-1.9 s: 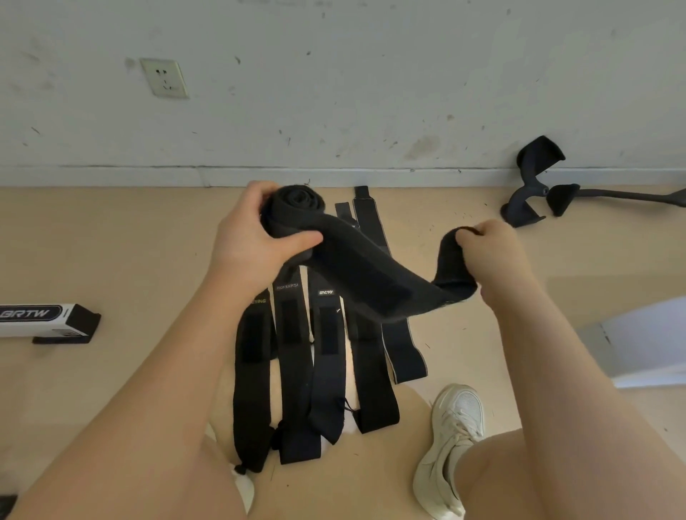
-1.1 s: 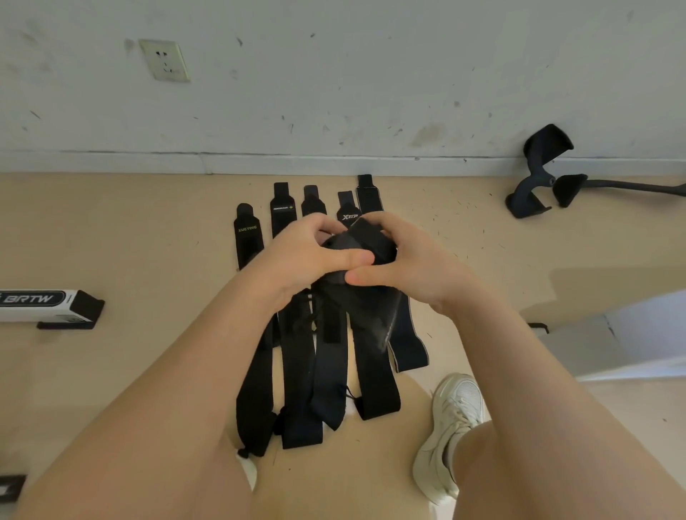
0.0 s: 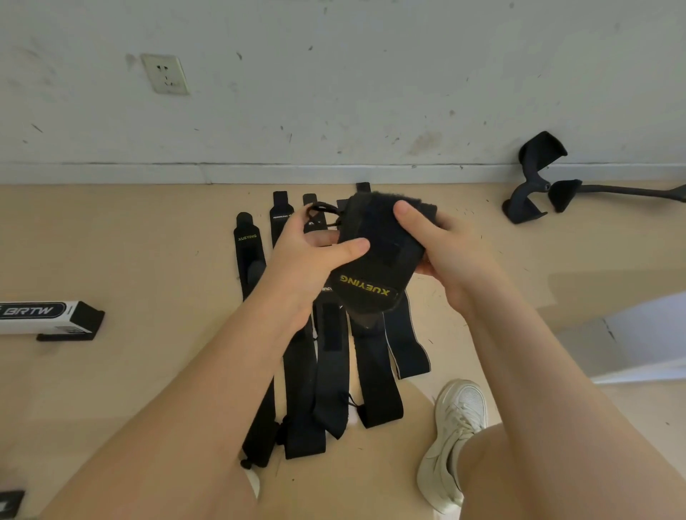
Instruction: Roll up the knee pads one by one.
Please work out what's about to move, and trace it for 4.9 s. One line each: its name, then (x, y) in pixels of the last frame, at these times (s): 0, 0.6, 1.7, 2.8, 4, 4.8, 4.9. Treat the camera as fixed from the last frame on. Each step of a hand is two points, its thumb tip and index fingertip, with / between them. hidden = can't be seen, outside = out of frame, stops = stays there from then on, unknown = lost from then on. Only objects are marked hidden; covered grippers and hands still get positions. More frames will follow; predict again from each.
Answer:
black knee wrap with yellow XUEYING logo: (377, 249) (371, 228) (360, 222) (358, 219) (382, 252) (448, 298) (447, 299)
left hand: (373, 241)/(332, 206) (364, 221)/(356, 224) (360, 230)/(351, 200) (353, 239)/(339, 202) (372, 247)/(361, 234) (394, 305)/(395, 296) (385, 307)/(387, 298)
right hand: (393, 201)/(390, 211) (378, 222)/(384, 200) (376, 227)/(346, 245) (383, 217)/(381, 214) (387, 257)/(382, 238) (442, 303)/(461, 299) (448, 305)/(468, 300)

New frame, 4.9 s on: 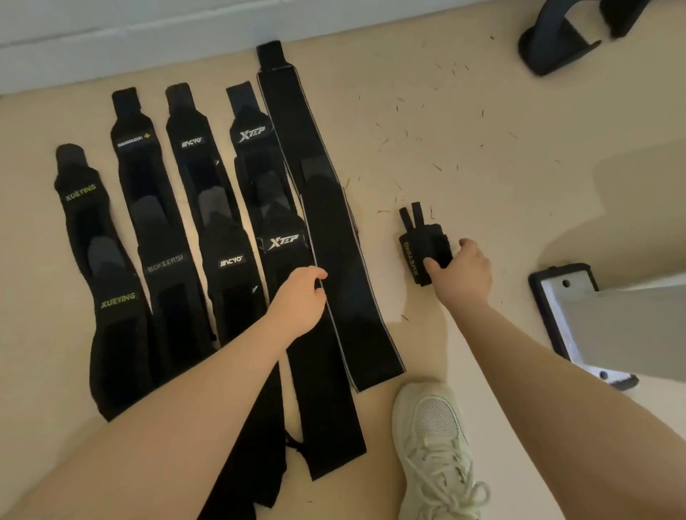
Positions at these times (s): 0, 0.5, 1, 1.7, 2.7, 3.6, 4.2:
black knee wrap with yellow XUEYING logo: (426, 251) (443, 249) stops
black knee wrap with grey edging: (332, 225) (332, 225) (319, 248) (336, 236) (338, 261) (337, 256) (343, 240)
left hand: (320, 287)/(325, 266) (309, 280)/(308, 252) (290, 288)/(302, 253) (314, 232)/(302, 210) (316, 231)/(328, 240) (334, 237)/(329, 205) (324, 297)/(344, 257)
right hand: (428, 259)/(461, 241) (348, 238)/(359, 221) (326, 276)/(338, 259) (320, 259)/(314, 224) (320, 267)/(341, 244) (358, 336)/(358, 305) (362, 313)/(384, 285)

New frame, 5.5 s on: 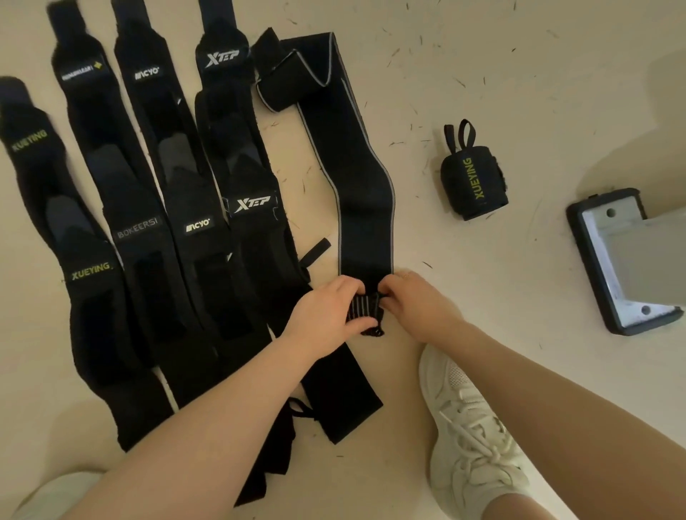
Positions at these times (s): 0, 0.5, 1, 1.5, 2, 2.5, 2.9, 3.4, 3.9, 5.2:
black knee wrap with grey edging: (362, 193) (341, 192) (354, 187) (345, 180) (345, 176) (346, 181) (356, 201) (356, 199) (359, 202) (368, 206)
left hand: (374, 311)/(366, 282) (355, 291)/(349, 284) (357, 295)/(353, 269) (354, 278)/(351, 268) (351, 262)/(348, 251) (357, 273)/(355, 252) (356, 275)/(352, 268) (349, 300)/(355, 277) (364, 276)/(358, 263) (373, 277)/(370, 258)
right hand: (377, 293)/(375, 288) (387, 333)/(383, 307) (376, 285)/(378, 271) (379, 295)/(373, 281) (380, 289)/(379, 276) (379, 256)/(377, 248) (365, 283)/(375, 273) (386, 308)/(386, 286) (379, 281)/(385, 270) (375, 276)/(372, 258)

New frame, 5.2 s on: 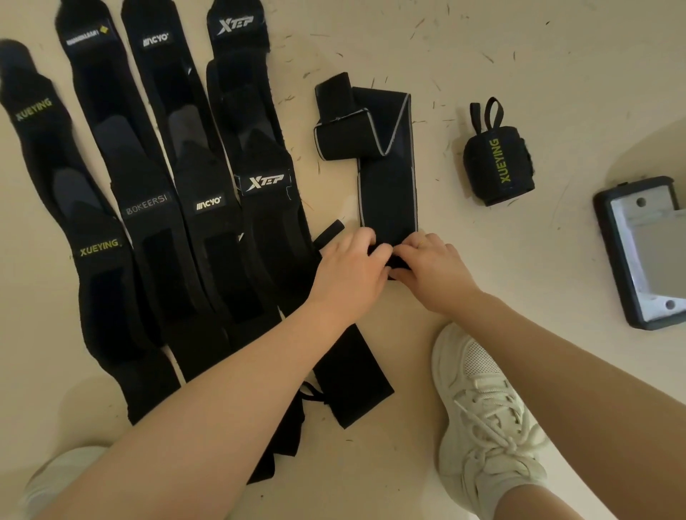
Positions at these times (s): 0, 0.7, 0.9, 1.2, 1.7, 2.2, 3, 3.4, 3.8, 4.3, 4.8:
black knee wrap with grey edging: (386, 188) (391, 214) (391, 214) (393, 211) (393, 218) (374, 232) hidden hidden hidden hidden hidden
left hand: (389, 262)/(386, 243) (395, 261)/(389, 248) (396, 251)/(390, 242) (389, 250)/(389, 252) (391, 248)/(384, 242) (367, 250)/(355, 213) unknown
right hand: (390, 262)/(387, 243) (400, 281)/(401, 261) (400, 327)/(406, 273) (389, 280)/(390, 255) (396, 255)/(399, 251) (379, 265)/(381, 229) unknown

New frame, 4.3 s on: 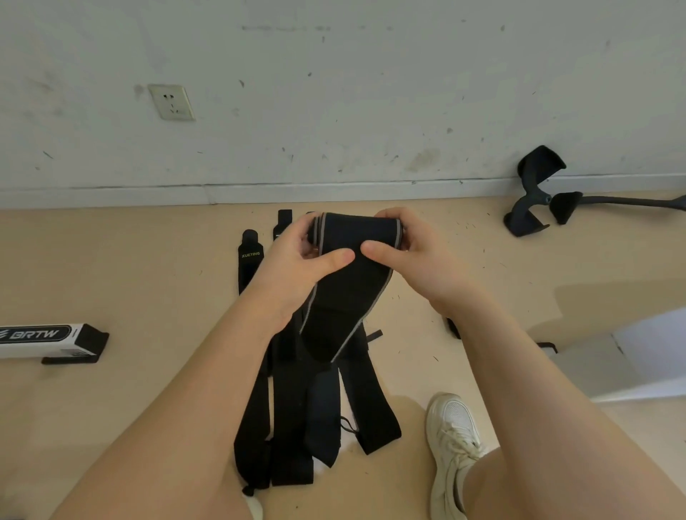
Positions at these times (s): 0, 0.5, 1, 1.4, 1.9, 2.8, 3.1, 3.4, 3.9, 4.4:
black knee wrap with grey edging: (352, 268) (373, 286) (373, 260) (366, 272) (364, 259) (376, 265) (369, 258) (372, 245) (365, 252) (351, 244)
left hand: (352, 248)/(339, 213) (366, 265)/(359, 227) (373, 266)/(353, 220) (364, 263)/(341, 212) (367, 259)/(336, 208) (367, 267)/(342, 204) (351, 258)/(347, 218) (350, 257)/(347, 225) (375, 244)/(342, 230) (354, 240)/(335, 241)
right hand: (360, 239)/(370, 219) (375, 232)/(377, 233) (373, 236)/(384, 211) (379, 218)/(373, 239) (370, 233)/(377, 217) (379, 222)/(374, 243) (380, 272)/(378, 211) (378, 252)/(386, 208) (356, 266)/(349, 221) (377, 258)/(364, 213)

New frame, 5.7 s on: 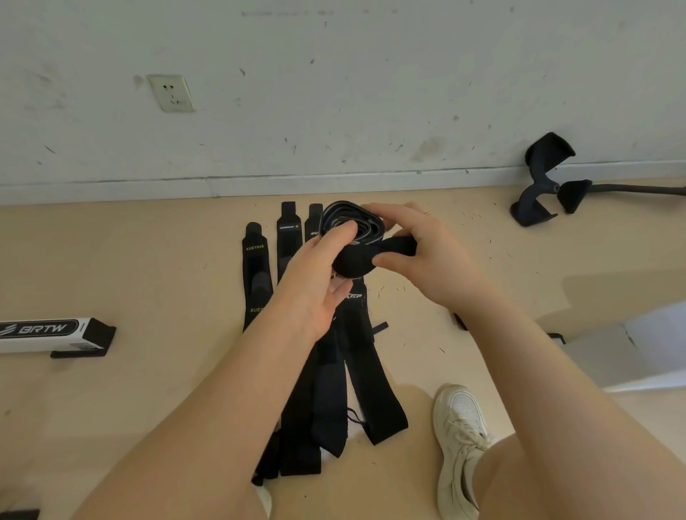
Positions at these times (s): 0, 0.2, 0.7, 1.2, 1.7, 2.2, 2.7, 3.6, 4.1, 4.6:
black knee wrap with grey edging: (356, 238) (344, 239) (370, 255) (369, 239) (372, 233) (431, 280) (437, 308) (428, 309) stops
black knee wrap with white XTEP logo: (357, 325) (357, 325) (357, 325) (357, 325) (357, 325) (357, 325) (357, 325) (363, 317) (386, 317) (383, 328)
left hand: (358, 229)/(351, 234) (344, 228)/(338, 237) (376, 248)/(376, 248) (367, 234)/(366, 234) (373, 232)/(373, 227) (431, 279)/(423, 272) (424, 330)/(422, 324) (359, 312)/(353, 297) (369, 308)/(368, 308) (381, 336)/(376, 318)
right hand: (377, 256)/(359, 207) (380, 261)/(371, 241) (398, 250)/(401, 241) (390, 226)/(383, 218) (392, 210)/(385, 216) (430, 277)/(429, 278) (439, 321)/(440, 308) (362, 312)/(367, 303) (374, 335)/(368, 307) (393, 319)/(383, 321)

